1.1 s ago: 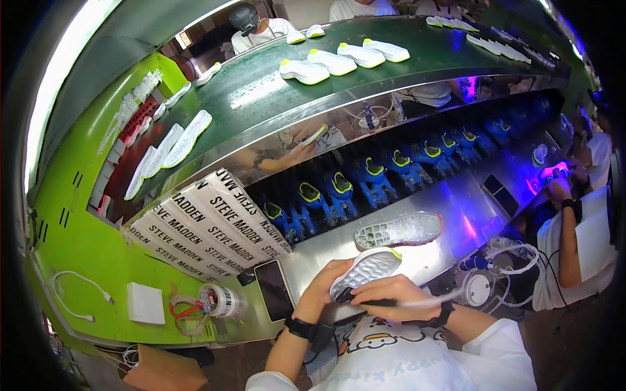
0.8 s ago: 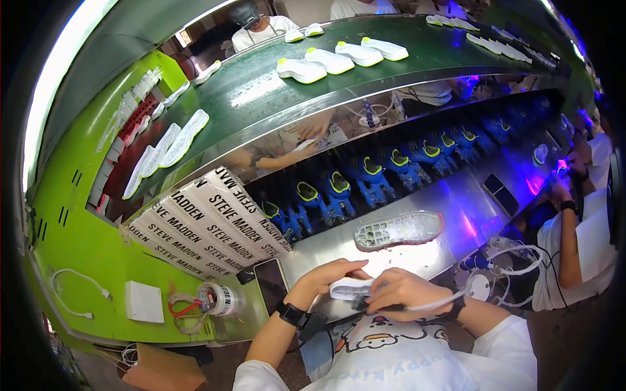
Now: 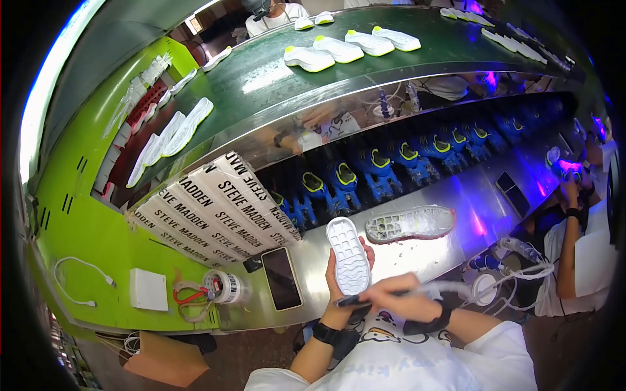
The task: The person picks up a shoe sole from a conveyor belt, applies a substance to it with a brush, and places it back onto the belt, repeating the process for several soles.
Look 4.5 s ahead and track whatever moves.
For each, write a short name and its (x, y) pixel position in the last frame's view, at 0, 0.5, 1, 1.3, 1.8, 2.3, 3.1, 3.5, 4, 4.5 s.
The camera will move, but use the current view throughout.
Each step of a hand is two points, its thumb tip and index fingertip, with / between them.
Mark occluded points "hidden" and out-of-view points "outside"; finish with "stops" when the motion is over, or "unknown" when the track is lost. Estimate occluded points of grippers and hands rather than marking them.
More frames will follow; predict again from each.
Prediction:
white sole with neon trim: (348, 256) (377, 267) (376, 263) (244, 118) (185, 119) stops
white sole with neon trim: (309, 59) (309, 59) (309, 59) (309, 59) (282, 65) (379, 259) (395, 249) (364, 243) (381, 291) (376, 259)
black brush with feed tube: (377, 296) (405, 288) (430, 260) (462, 244) (456, 236) (400, 243) (421, 274) (409, 280) (411, 308) (402, 296)
left hand: (331, 249)/(357, 237) (367, 250)/(384, 255) (384, 241)/(393, 247) (270, 113)/(303, 103) (280, 64)/(277, 73) (358, 288)/(358, 287) (369, 248)/(396, 235) (342, 244)/(376, 234) (397, 262)/(402, 275) (358, 257)/(380, 238)
right hand: (370, 297)/(366, 290) (388, 298)/(382, 295) (431, 266)/(423, 269) (481, 235)/(460, 244) (457, 248)/(457, 227) (412, 249)/(401, 234) (415, 274)/(413, 261) (402, 294)/(393, 282) (417, 313)/(404, 309) (395, 302)/(391, 290)

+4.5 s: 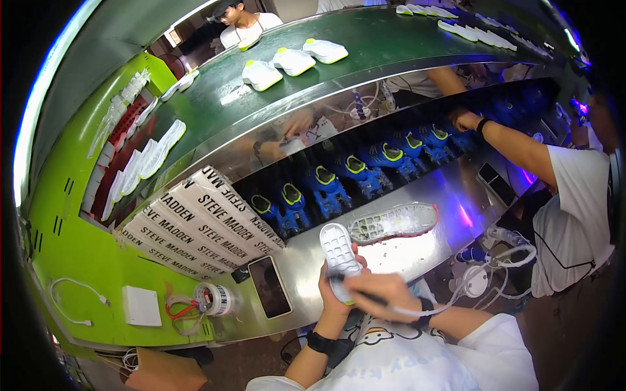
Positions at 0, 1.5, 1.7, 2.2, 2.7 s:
white sole with neon trim: (340, 262) (324, 216) (194, 124) stops
white sole with neon trim: (261, 74) (261, 74) (261, 74) (233, 68) (372, 263)
black brush with feed tube: (364, 292) (418, 263) (444, 236) (437, 227) (412, 258)
left hand: (324, 262)/(344, 243) (318, 202)/(341, 199) (254, 102)/(275, 100) (221, 83)/(229, 82) (348, 263)/(372, 255)
right hand: (358, 299)/(352, 288) (434, 255)/(415, 261) (461, 231)/(446, 227) (444, 233)/(437, 220) (400, 264)/(393, 253)

